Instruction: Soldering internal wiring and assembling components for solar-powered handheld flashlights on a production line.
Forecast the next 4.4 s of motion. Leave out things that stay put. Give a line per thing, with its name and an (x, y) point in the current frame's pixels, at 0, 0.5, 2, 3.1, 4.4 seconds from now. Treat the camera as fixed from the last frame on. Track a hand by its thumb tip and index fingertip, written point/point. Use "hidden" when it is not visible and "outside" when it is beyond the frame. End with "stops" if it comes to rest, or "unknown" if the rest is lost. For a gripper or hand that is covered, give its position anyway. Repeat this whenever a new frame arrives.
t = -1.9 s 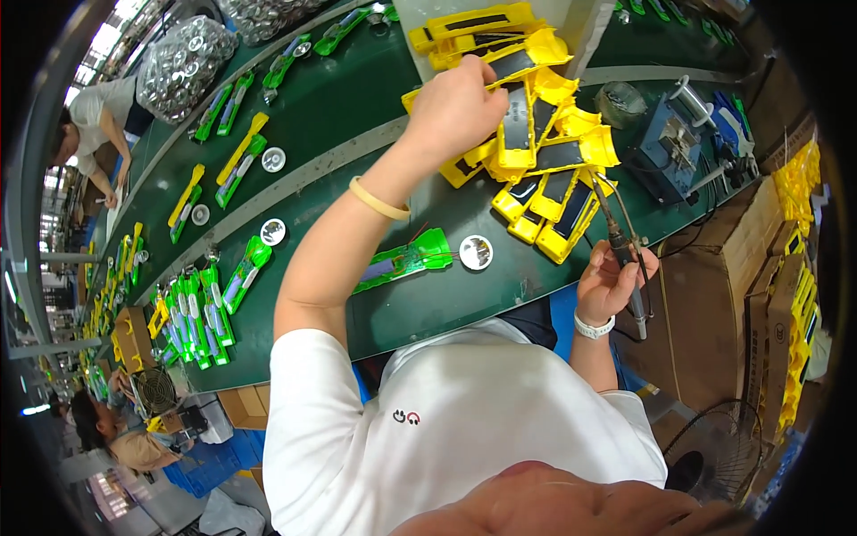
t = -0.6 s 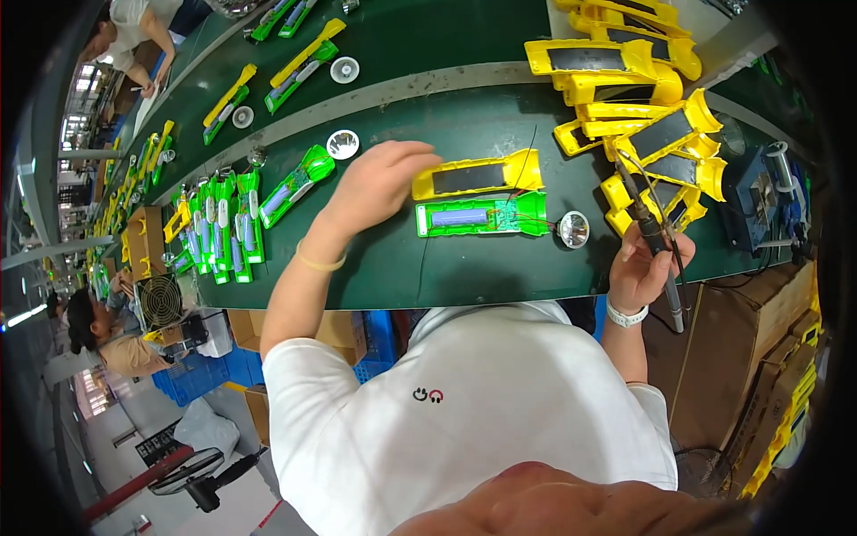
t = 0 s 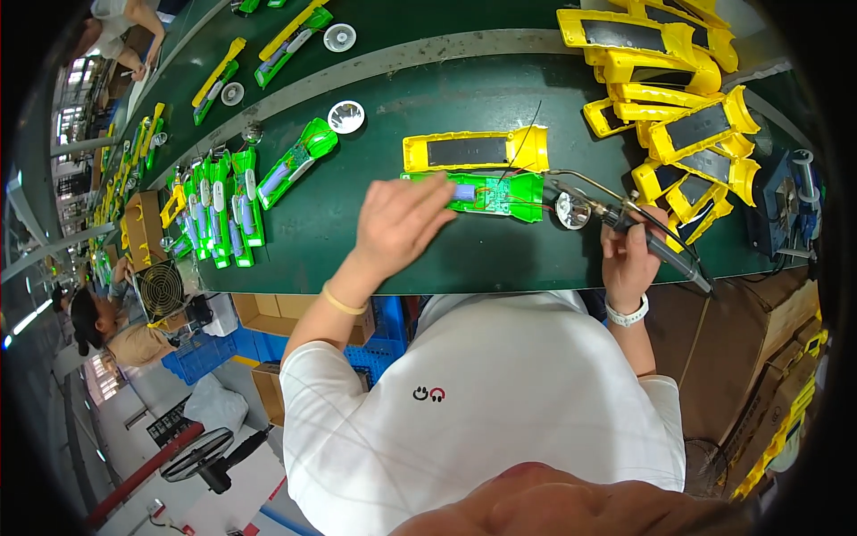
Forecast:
soldering iron: (632, 229) (610, 220) (609, 227) (636, 217) (593, 212)
yellow solar panel shell: (475, 150) (475, 150) (475, 150) (472, 167) (464, 172)
green flashlight body with reflector: (479, 196) (475, 196) (483, 194) (461, 208) (452, 216)
left hand: (450, 216)/(453, 185) (445, 220)/(438, 209) (472, 225)/(485, 210) (481, 194)/(476, 186) (469, 194)/(471, 186)
right hand: (630, 229)/(633, 212) (602, 221)/(608, 209) (597, 221)/(605, 216) (627, 210)/(630, 201) (569, 210)/(585, 201)

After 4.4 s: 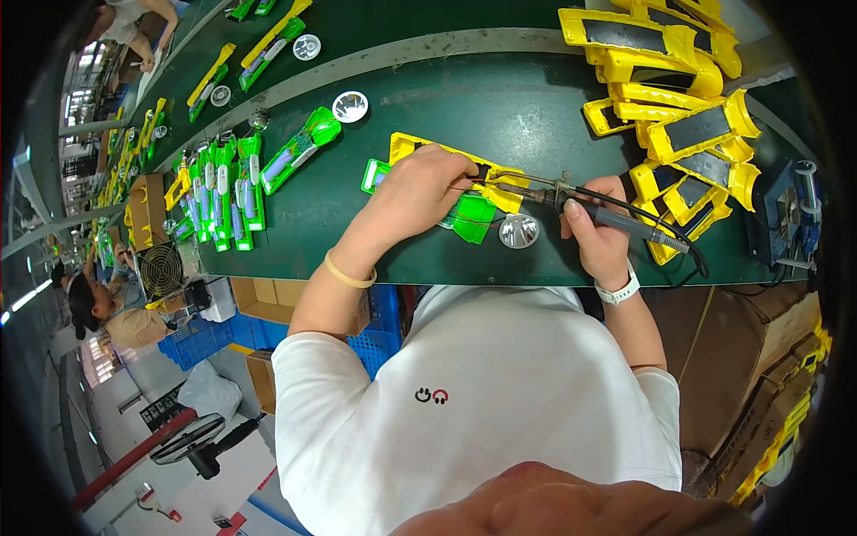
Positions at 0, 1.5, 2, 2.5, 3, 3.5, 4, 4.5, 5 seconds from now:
soldering iron: (589, 209) (590, 186) (592, 196) (590, 226) (605, 232) (607, 207) (589, 196) (593, 200) (544, 192)
yellow solar panel shell: (462, 165) (479, 173) (479, 173) (483, 179) (485, 181) (483, 182) (479, 181) (478, 182) (464, 175)
green flashlight body with reflector: (449, 208) (461, 216) (461, 214) (466, 221) (467, 222) (464, 222) (463, 224) (440, 210) (440, 210)
left hand: (466, 187)/(469, 179) (475, 190)/(470, 178) (478, 199)/(483, 185) (476, 201)/(484, 194) (478, 202)/(485, 194) (479, 200)/(483, 193) (482, 199)/(484, 188) (421, 179)/(420, 168) (425, 177)/(430, 163)
right hand: (566, 206)/(582, 198) (573, 175)/(578, 163) (576, 193)/(589, 178) (574, 220)/(590, 214) (583, 222)/(599, 218) (593, 205)/(603, 197) (577, 187)/(584, 174) (576, 192)/(591, 181) (524, 191)/(544, 179)

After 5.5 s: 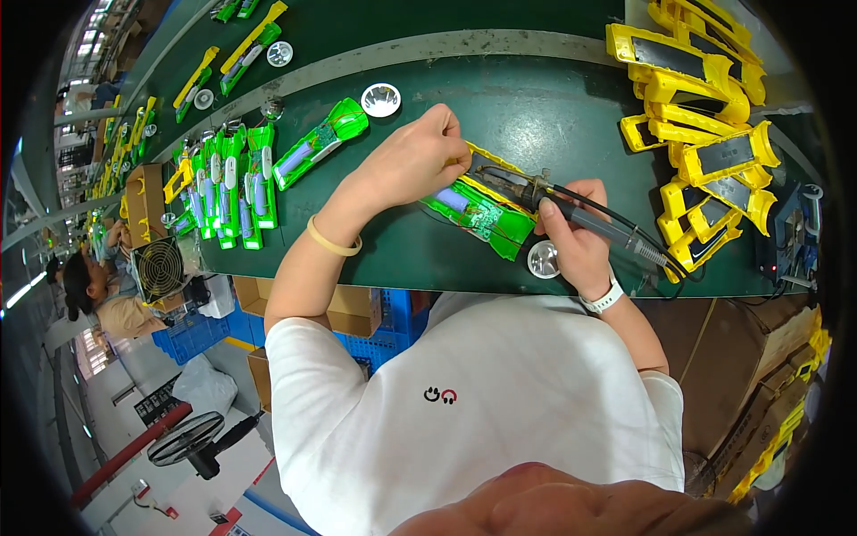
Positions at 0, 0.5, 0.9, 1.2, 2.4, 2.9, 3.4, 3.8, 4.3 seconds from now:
soldering iron: (569, 210) (563, 204) (582, 209) (622, 221) (726, 251) (755, 283) (759, 302) (754, 295) (673, 226)
yellow solar panel shell: (495, 174) (496, 175) (500, 179) (513, 186) (486, 131) outside stops
green flashlight body with reflector: (475, 214) (475, 214) (475, 214) (475, 214) (491, 159) outside stops
yellow solar panel shell: (704, 245) (704, 245) (704, 245) (704, 245) (704, 245) (704, 245) (715, 252) (662, 255) (521, 166)
yellow solar panel shell: hidden hidden hidden hidden hidden hidden (702, 264) (643, 272) (523, 186)
left hand: (458, 169)/(460, 164) (457, 167)/(460, 164) (455, 168)/(459, 162) (454, 166)/(456, 164) (453, 159)/(441, 116) (527, 32)/(521, 8) (660, 275)/(685, 276) (591, 267)/(598, 271) (490, 203)/(497, 140)
right hand: (542, 207)/(561, 199) (540, 200)/(557, 192) (568, 202)/(579, 194) (608, 210)/(616, 200) (742, 266)/(738, 243) (761, 314)/(765, 290) (758, 329)/(760, 304) (756, 319)/(761, 300) (683, 241)/(676, 207)

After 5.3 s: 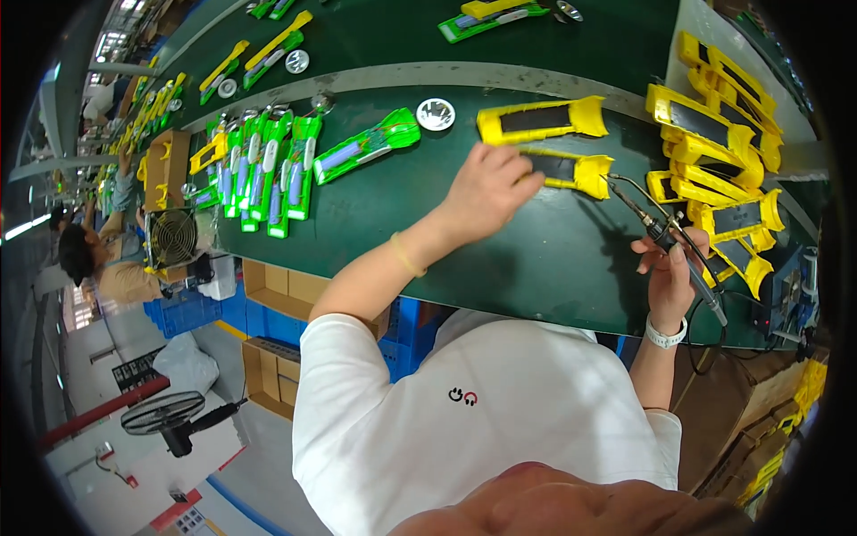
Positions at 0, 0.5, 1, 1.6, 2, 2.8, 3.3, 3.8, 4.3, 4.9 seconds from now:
soldering iron: (669, 248) (676, 262) (688, 280) (663, 301) (678, 334) (651, 295) (648, 284) (655, 289) (657, 290) (647, 292)
yellow solar panel shell: (540, 121) (542, 99) stops
yellow solar panel shell: (556, 170) (551, 147) (571, 191) (562, 181) stops
green flashlight body with reflector: (366, 146) (458, 198) (555, 234) (556, 227) (561, 229) stops
left hand: (528, 198)/(538, 184) (430, 210)/(442, 175) (527, 238)/(553, 191) (532, 240)/(549, 222) (560, 249)/(567, 245) (551, 240)/(564, 234) (556, 244)/(559, 239) (558, 243)/(561, 233) (553, 244)/(568, 236) (551, 246)/(568, 240)
right hand: (677, 250)/(676, 236) (687, 265)/(682, 254) (700, 285)/(694, 262) (653, 303)/(668, 293) (661, 326)/(682, 319) (633, 284)/(646, 278) (630, 275)/(641, 271) (643, 282)/(652, 276) (648, 282)/(654, 277) (633, 282)/(645, 279)

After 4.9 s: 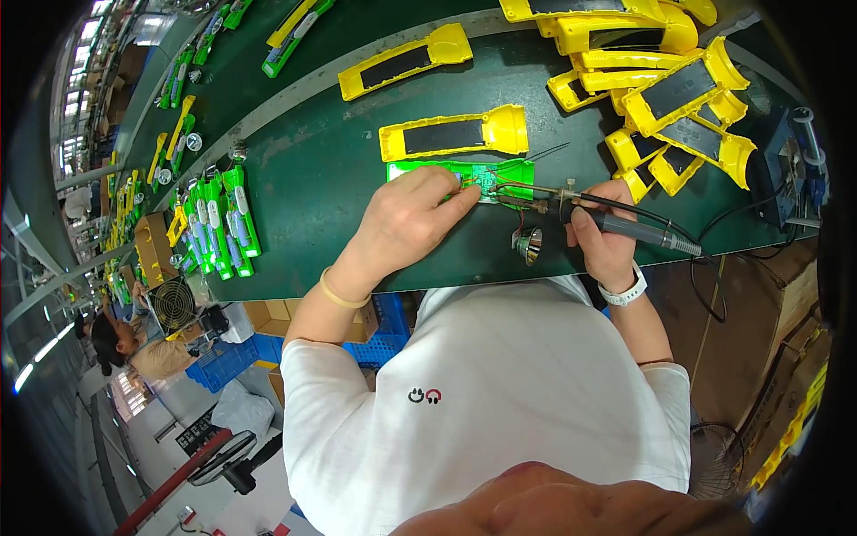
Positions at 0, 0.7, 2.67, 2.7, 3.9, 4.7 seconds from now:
soldering iron: (596, 218) (636, 221) (600, 192) (600, 192) (596, 174) (553, 176)
yellow solar panel shell: (453, 134) (453, 134) (469, 149) (469, 149) (484, 162) (465, 165)
green flashlight body with reflector: (466, 181) (480, 184) (454, 193) (454, 193) (467, 205) (437, 209)
left hand: (456, 207)/(471, 194) (470, 189)/(466, 176) (471, 175)/(474, 165) (471, 174)/(474, 166) (483, 184)/(482, 180) (413, 164)/(408, 159)
right hand: (573, 212)/(589, 204) (633, 213)/(638, 203) (573, 187)/(589, 179) (571, 187)/(588, 179) (574, 166)/(583, 149) (533, 170)/(549, 157)

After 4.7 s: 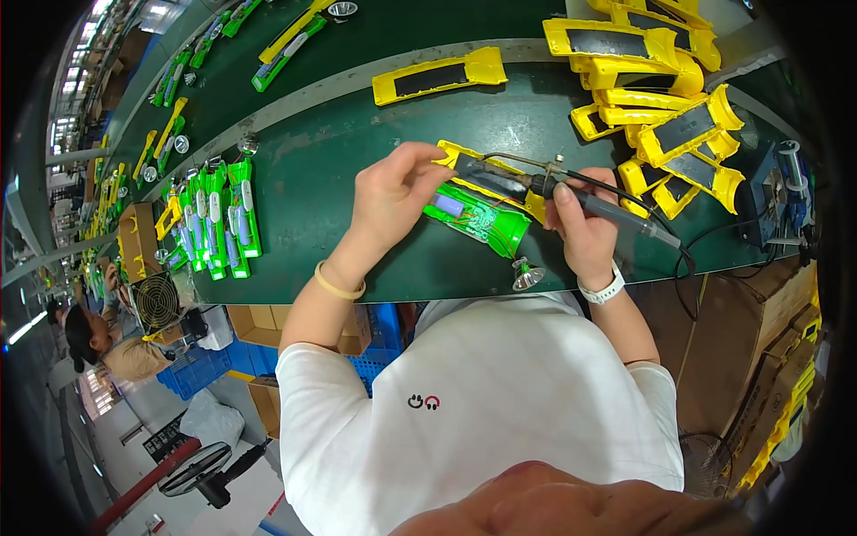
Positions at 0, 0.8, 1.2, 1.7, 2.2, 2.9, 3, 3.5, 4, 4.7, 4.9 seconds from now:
soldering iron: (576, 197) (552, 201) (614, 225) (791, 202) (782, 227) (622, 188) (618, 183) (615, 180) (615, 181) (608, 169) (615, 180)
yellow solar panel shell: (493, 181) (482, 181) (507, 185) (491, 187) (497, 184) (413, 133) (365, 16) outside stops
green flashlight body with reflector: (475, 218) (475, 218) (475, 218) (475, 218) (475, 218) (411, 162) (362, 53) (343, 4) stops
yellow solar panel shell: (687, 129) (687, 129) (687, 129) (687, 129) (698, 146) (524, 141) (506, 142) (513, 155) (507, 151) (507, 143) (509, 150)
green flashlight body with reflector: hidden hidden hidden outside outside outside outside outside (332, 18) (405, 200) (451, 237)
left hand: (443, 175)/(439, 170) (445, 176)/(446, 171) (444, 171)/(445, 165) (432, 176)/(433, 171) (464, 151)/(466, 129) (388, 176)/(376, 154) (351, 89)/(332, 56) outside (292, 28)/outside (387, 251)/(373, 214) (406, 246)/(420, 215)
right hand: (560, 190)/(572, 180) (521, 199)/(539, 188) (594, 218)/(609, 207) (793, 203)/(792, 178) (785, 275)/(782, 223) (612, 192)/(610, 159) (615, 195)/(609, 161) (627, 204)/(621, 178) (614, 191)/(608, 166) (598, 166)/(598, 147) (598, 167)/(596, 149)

